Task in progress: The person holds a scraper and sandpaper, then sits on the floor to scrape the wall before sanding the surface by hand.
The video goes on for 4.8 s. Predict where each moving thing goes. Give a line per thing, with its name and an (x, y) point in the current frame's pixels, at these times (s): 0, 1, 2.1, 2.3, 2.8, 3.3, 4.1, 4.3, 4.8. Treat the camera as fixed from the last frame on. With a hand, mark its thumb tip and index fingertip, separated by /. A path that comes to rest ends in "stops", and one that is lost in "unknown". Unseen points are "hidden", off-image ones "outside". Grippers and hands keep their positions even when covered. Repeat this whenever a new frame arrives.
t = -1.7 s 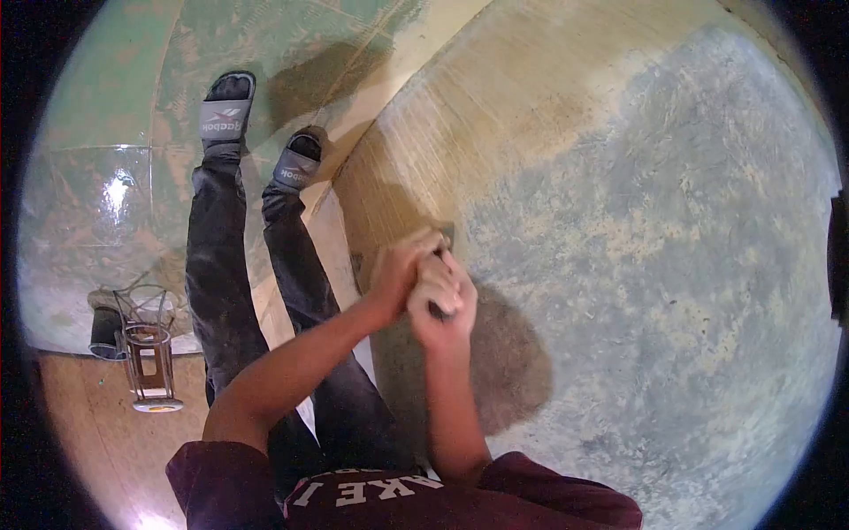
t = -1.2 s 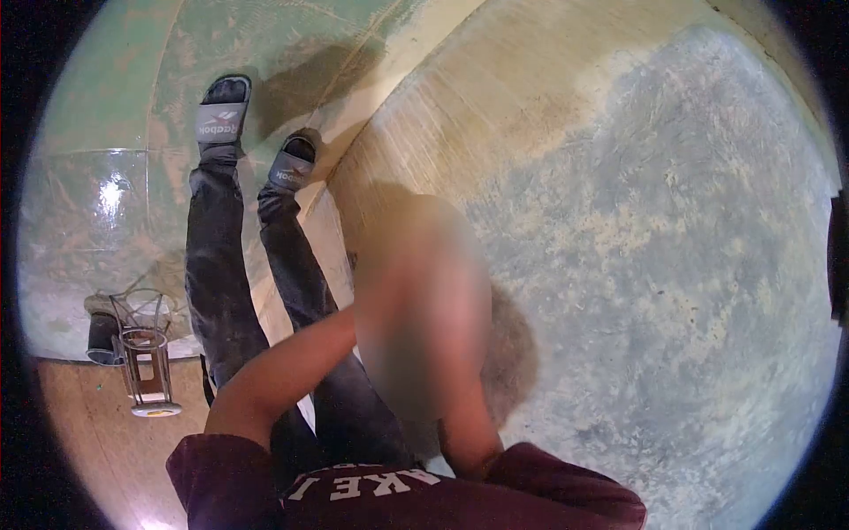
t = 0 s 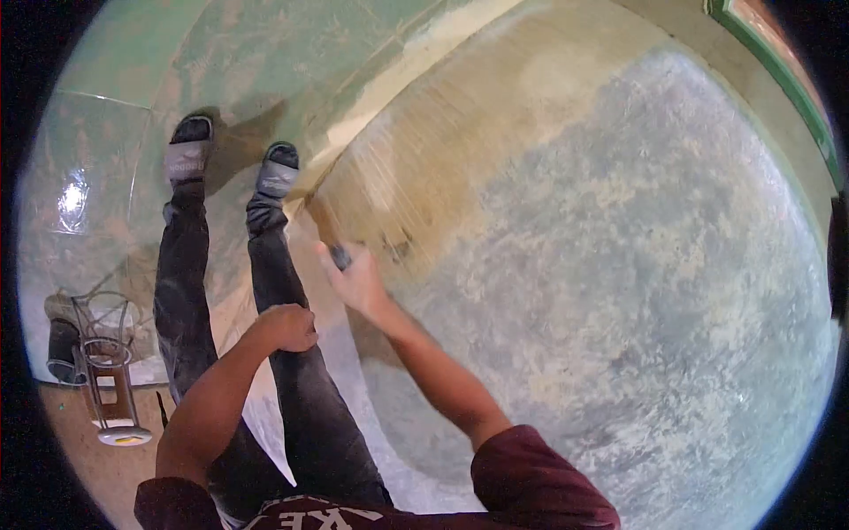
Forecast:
metal scraper with dark green handle: (341, 257) (440, 217) (380, 263) (472, 226) (437, 239) (473, 237) (336, 353) (497, 245) (464, 232)
left hand: (323, 338)/(308, 332) (333, 326)/(324, 322) (333, 342)/(327, 333) (331, 349)/(325, 341) (321, 357)/(314, 357) (318, 361)/(311, 359) (306, 359)/(307, 352) (307, 361)/(306, 353) (319, 357)/(311, 351)
right hand: (320, 249)/(332, 254) (415, 200)/(418, 210) (359, 249)/(361, 247) (479, 225)/(458, 228) (429, 244)/(421, 248) (460, 238)/(448, 254) (323, 334)/(327, 338) (473, 246)/(457, 256) (398, 256)/(391, 261)

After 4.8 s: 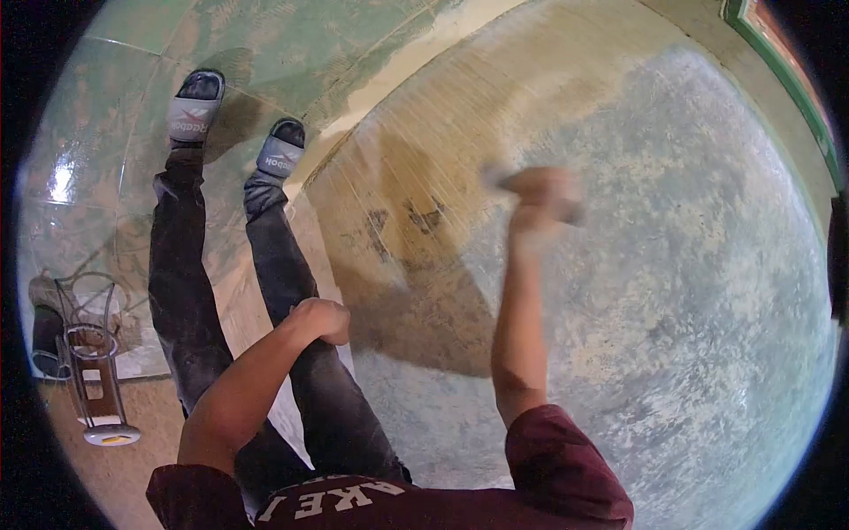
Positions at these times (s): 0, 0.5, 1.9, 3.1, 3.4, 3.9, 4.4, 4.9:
metal scraper with dark green handle: (524, 189) (474, 224) (379, 258) (497, 232) (409, 225) (400, 254) stops
left hand: (337, 339)/(326, 333) (346, 335)/(335, 328) (326, 317)/(323, 309) (327, 330)/(319, 323) (328, 328)/(321, 321) (334, 323)/(329, 318) (338, 317)/(336, 315) (343, 317)/(337, 313)
right hand: (451, 214)/(442, 219) (431, 227)/(429, 235) (375, 237)/(373, 242) (506, 228)/(493, 235) (412, 197)/(413, 212) (392, 232)/(397, 237) (386, 233)/(387, 237) (372, 233)/(379, 239)

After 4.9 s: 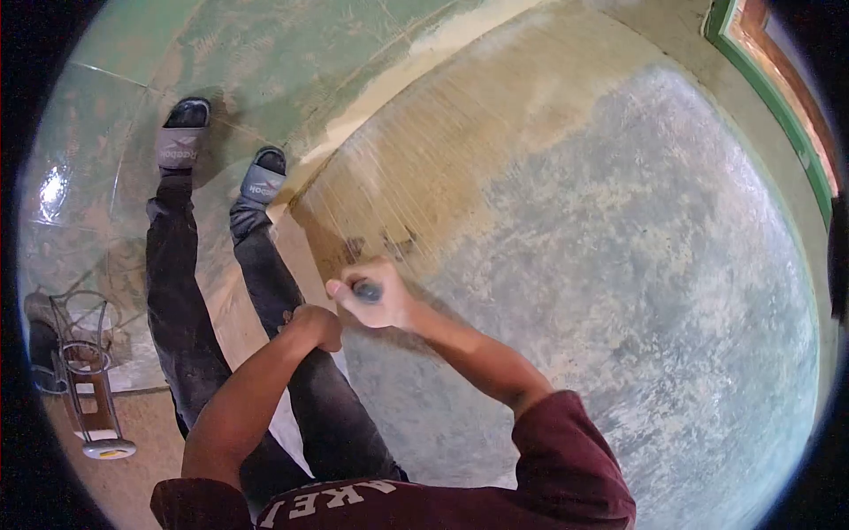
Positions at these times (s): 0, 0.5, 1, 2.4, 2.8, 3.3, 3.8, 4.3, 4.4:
metal scraper with dark green handle: (367, 290) (355, 269) (351, 295) (351, 288) (461, 217) (364, 280) (310, 341) (324, 291) (318, 288)
folded piece of sandpaper: hidden hidden hidden hidden hidden hidden (338, 263) (441, 240) (445, 237)
left hand: (325, 341)/(319, 336) (322, 344)/(319, 339) (324, 350)/(322, 343) (318, 348)/(312, 343) (320, 340)/(315, 333) (334, 274)/(324, 249) (355, 261)/(337, 251) (449, 243)/(446, 227) (455, 240)/(455, 224)
right hand: (346, 274)/(352, 279) (338, 257)/(344, 263) (339, 284)/(336, 282) (351, 271)/(353, 267) (466, 207)/(460, 212) (354, 282)/(360, 277) (292, 365)/(302, 349) (296, 341)/(300, 320) (285, 334)/(286, 316)

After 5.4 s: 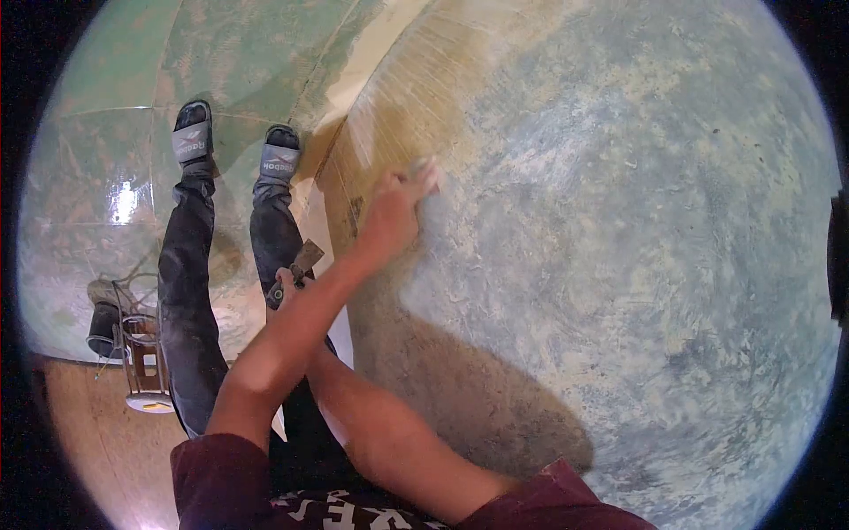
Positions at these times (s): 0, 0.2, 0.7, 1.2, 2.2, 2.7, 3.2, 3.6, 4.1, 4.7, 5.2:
folded piece of sandpaper: (423, 172) (421, 192) (419, 171) (420, 177) (417, 182) (413, 173) (409, 217) (406, 239) (409, 232) (407, 229) (407, 197)
left hand: (405, 208)/(437, 173) (404, 225)/(437, 187) (406, 210)/(439, 173) (406, 221)/(434, 181) (405, 228)/(433, 183) (402, 226)/(431, 179) (398, 263)/(429, 212) (390, 286)/(426, 236) (397, 271)/(423, 222) (398, 268)/(422, 214) (401, 242)/(417, 189)

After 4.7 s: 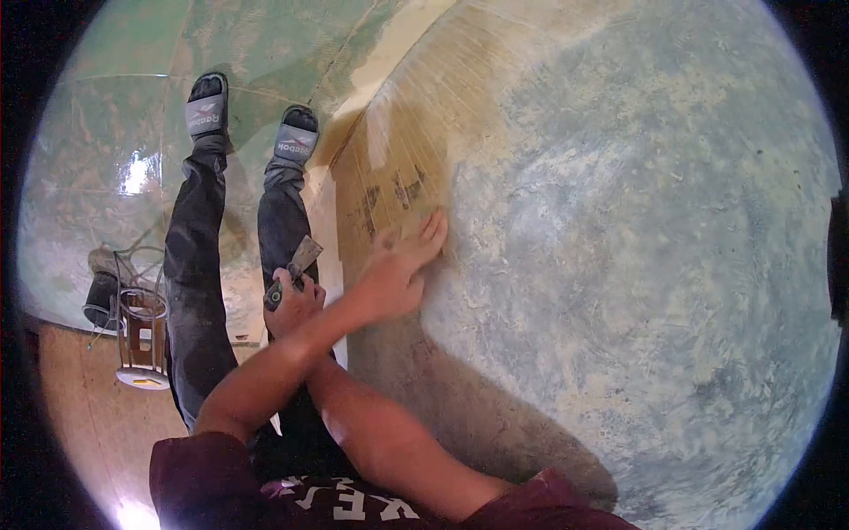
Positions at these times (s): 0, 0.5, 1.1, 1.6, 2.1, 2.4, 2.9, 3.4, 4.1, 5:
folded piece of sandpaper: (427, 224) (430, 189) (425, 131) (426, 148) (438, 194) (434, 140) (435, 190) (418, 203) (426, 190) (437, 222)
left hand: (413, 266)/(445, 209) (419, 238)/(442, 182) (431, 180)/(449, 128) (430, 196)/(449, 139) (422, 244)/(455, 190) (424, 200)/(448, 146) (416, 236)/(447, 179) (416, 248)/(443, 192) (414, 238)/(444, 185) (444, 257)/(444, 213)

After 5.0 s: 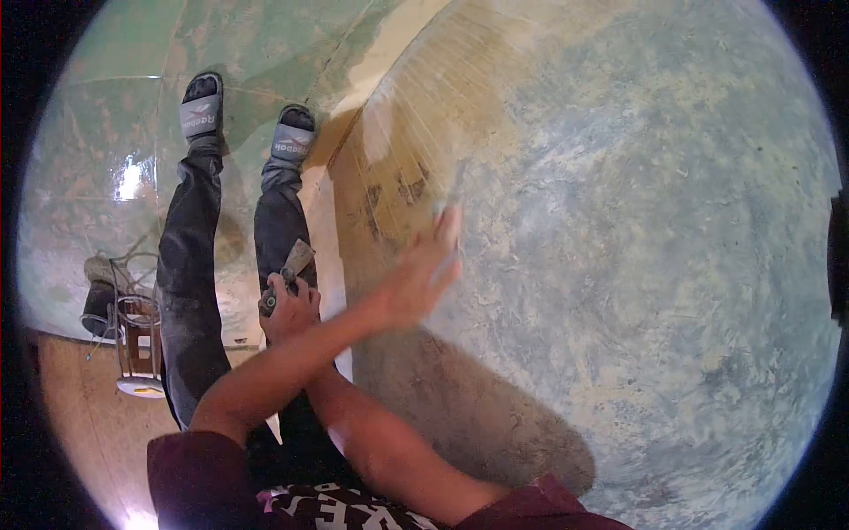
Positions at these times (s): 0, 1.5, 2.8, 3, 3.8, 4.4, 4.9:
folded piece of sandpaper: (444, 220) (439, 160) (419, 198) (417, 190) (413, 218) (408, 171) hidden
left hand: (452, 255)/(451, 210) (462, 219)/(450, 174) (456, 236)/(438, 189) (457, 243)/(441, 192) (456, 267)/(439, 213) (452, 224)/(429, 176) unknown
right hand: (263, 308)/(272, 277) (265, 288)/(269, 269) (271, 294)/(280, 272) (271, 292)/(277, 273) (265, 291)/(273, 275) (258, 294)/(266, 278) (264, 299)/(272, 282)

